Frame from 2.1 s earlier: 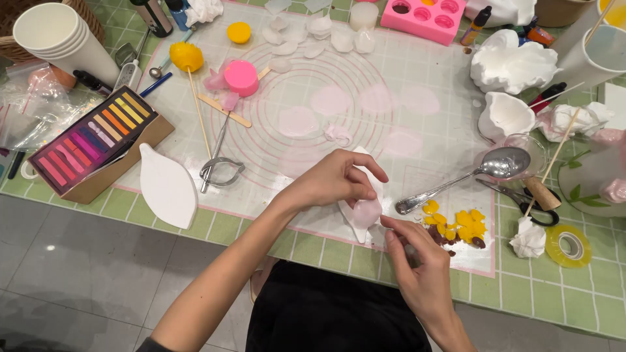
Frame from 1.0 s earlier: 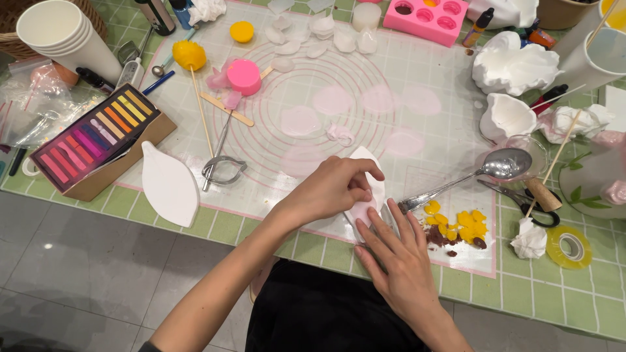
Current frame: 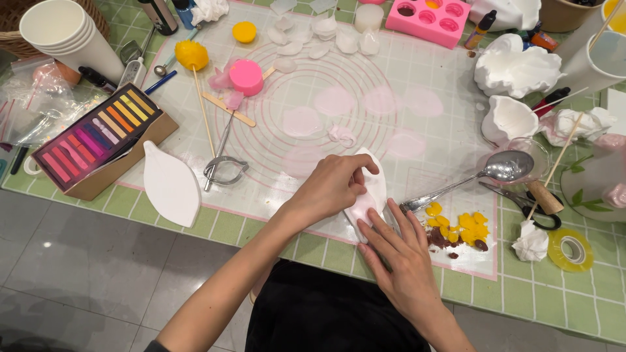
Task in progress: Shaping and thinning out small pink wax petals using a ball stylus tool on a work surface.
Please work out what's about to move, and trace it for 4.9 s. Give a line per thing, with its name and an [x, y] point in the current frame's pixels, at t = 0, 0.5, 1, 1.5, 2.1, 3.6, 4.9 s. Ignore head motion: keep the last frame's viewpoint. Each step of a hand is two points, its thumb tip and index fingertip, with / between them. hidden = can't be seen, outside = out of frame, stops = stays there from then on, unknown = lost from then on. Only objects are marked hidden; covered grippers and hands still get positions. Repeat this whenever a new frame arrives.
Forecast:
white leaf-shaped mold half, smooth-backed: [171, 185] [171, 185] [171, 185] [167, 183] [417, 179] [367, 192] [367, 194]
left hand: [360, 190]/[373, 173] [361, 188]/[363, 163] [275, 150]/[272, 135] [147, 176]/[116, 156] [368, 210]/[405, 214] [353, 179]/[350, 160] [347, 224]/[358, 204]
right hand: [361, 249]/[362, 223] [369, 244]/[364, 220] [381, 239]/[373, 222] [405, 219]/[402, 202] [449, 168]/[433, 141] [373, 191]/[385, 154] [378, 220]/[378, 203]

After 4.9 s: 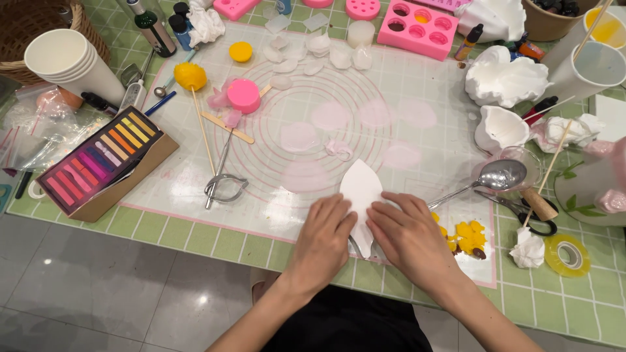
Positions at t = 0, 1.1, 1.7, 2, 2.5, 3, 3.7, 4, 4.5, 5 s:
white leaf-shaped mold half, smooth-backed: [361, 203] [363, 203] [366, 212] [366, 207] [363, 206] [363, 208] [364, 221] [363, 204] [366, 208] [369, 206]
left hand: [342, 234]/[352, 213] [337, 214]/[360, 194] [353, 186]/[350, 176] [358, 202]/[347, 185] [357, 195]/[347, 184] [361, 190]/[360, 175] [358, 221]/[359, 203] [361, 219]/[349, 197] [359, 228]/[356, 219] [361, 235]/[357, 204]
right hand: [372, 229]/[372, 212] [373, 212]/[375, 208] [377, 199]/[385, 193] [375, 203]/[397, 196] [373, 200]/[392, 191] [374, 202]/[390, 189] [374, 220]/[390, 205] [373, 211]/[388, 198] [373, 224]/[389, 211] [371, 233]/[392, 208]

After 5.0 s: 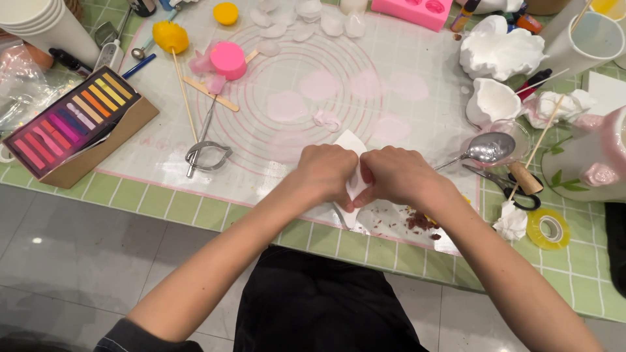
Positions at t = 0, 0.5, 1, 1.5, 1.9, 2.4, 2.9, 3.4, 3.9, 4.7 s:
left hand: [346, 211]/[343, 180] [343, 205]/[332, 180] [330, 194]/[324, 172] [324, 171]/[325, 161] [335, 175]/[327, 166] [335, 170]/[333, 157] [360, 178]/[334, 161] [350, 168]/[339, 161] [347, 164]/[333, 154] [333, 163]/[321, 153]
right hand: [356, 209]/[377, 184] [353, 202]/[373, 190] [356, 188]/[375, 174] [356, 177]/[373, 164] [359, 176]/[371, 168] [354, 170]/[373, 165] [353, 173]/[371, 167] [354, 180]/[374, 176] [359, 178]/[376, 175] [357, 178]/[377, 170]

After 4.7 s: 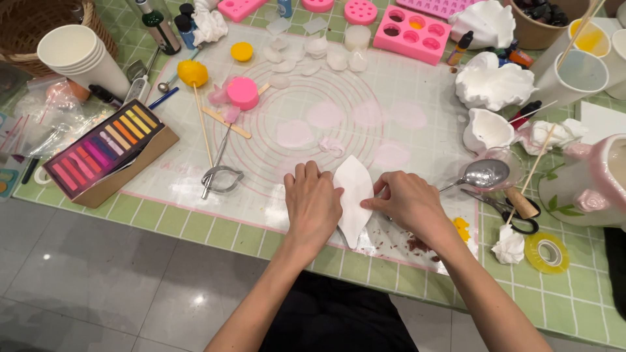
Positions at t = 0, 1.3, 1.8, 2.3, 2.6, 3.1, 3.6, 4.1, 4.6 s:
pink wax petal: hidden hidden hidden hidden hidden hidden hidden [367, 195] [357, 203]
white leaf-shaped mold half, smooth-backed: [352, 200] [370, 158] [362, 160] [361, 164] [372, 151] [377, 156] [372, 175] [340, 156] [176, 197]
white leaf-shaped mold half, veined: hidden hidden hidden hidden hidden hidden hidden [371, 182] [359, 191]
left hand: [340, 191]/[329, 181] [365, 176]/[370, 166] [357, 175]/[360, 169] [356, 177]/[359, 173] [365, 188]/[361, 153] [366, 192]/[343, 138] [369, 208]/[359, 183] [311, 172]/[332, 167] [163, 207]/[160, 189]
right hand: [363, 205]/[382, 197] [381, 175]/[369, 163] [372, 175]/[361, 169] [368, 178]/[358, 170] [374, 168]/[367, 157] [378, 177]/[374, 159] [404, 183]/[377, 185] [399, 187]/[373, 187] [389, 190]/[363, 196]

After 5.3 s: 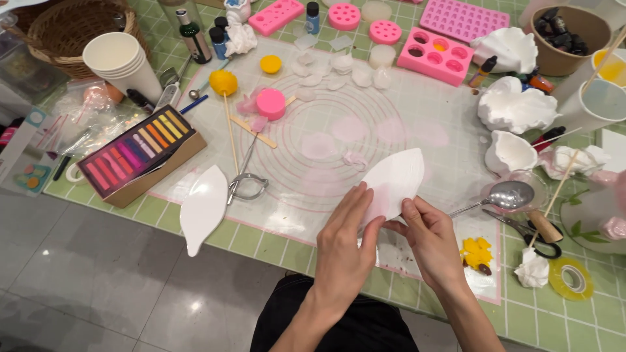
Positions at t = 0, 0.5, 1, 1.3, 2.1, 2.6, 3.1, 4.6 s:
pink wax petal: [379, 200] [388, 196] [386, 192] [380, 199] [343, 201] [344, 199] [369, 195] [384, 175]
white leaf-shaped mold half, veined: [393, 187] [398, 184] [398, 184] [392, 194] [384, 214] [376, 223] stops
teal ball stylus tool: [207, 83] [207, 83] [207, 83] [207, 83] [207, 83] [207, 83] [207, 83] [207, 66]
left hand: [375, 219]/[367, 192] [385, 213]/[374, 190] [378, 208]/[374, 196] [374, 207]/[369, 203] [334, 199]/[335, 201] [338, 205]/[338, 191] [353, 202]/[362, 187] [199, 76]/[201, 65]
right hand: [407, 201]/[387, 199] [396, 209]/[389, 204] [400, 206]/[395, 193] [400, 207]/[393, 197] [402, 215]/[391, 210] [390, 220]/[401, 203] [423, 188]/[377, 173] [395, 146]/[360, 130]

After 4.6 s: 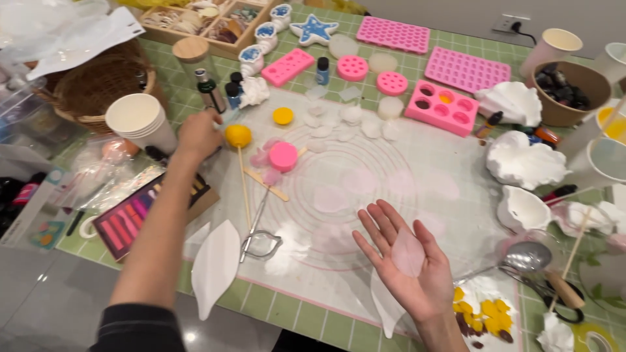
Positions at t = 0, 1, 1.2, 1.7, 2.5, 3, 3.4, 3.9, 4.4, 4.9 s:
pink wax petal: [407, 252] [456, 288] [454, 287] [449, 287] [449, 291] [449, 291] [449, 292] [450, 294] [447, 290] [454, 291]
teal ball stylus tool: [224, 125] [347, 238] [386, 262] [432, 297] [427, 296] [424, 298] [419, 291] [425, 290] [416, 291] [418, 296]
left hand: [216, 134]/[218, 123] [369, 242]/[361, 232] [391, 264]/[390, 254] [428, 305]/[430, 288] [427, 303]/[421, 297] [426, 299]/[413, 300] [420, 294]/[409, 298] [427, 295]/[405, 298] [414, 293]/[404, 287] [418, 301]/[410, 297]
right hand: [418, 222]/[380, 202] [515, 254]/[439, 224] [515, 254]/[440, 223] [509, 252]/[428, 225] [516, 258]/[426, 234] [519, 260]/[426, 233] [512, 259]/[427, 235] [509, 260]/[437, 236] [499, 252]/[427, 231] [462, 259]/[429, 230]

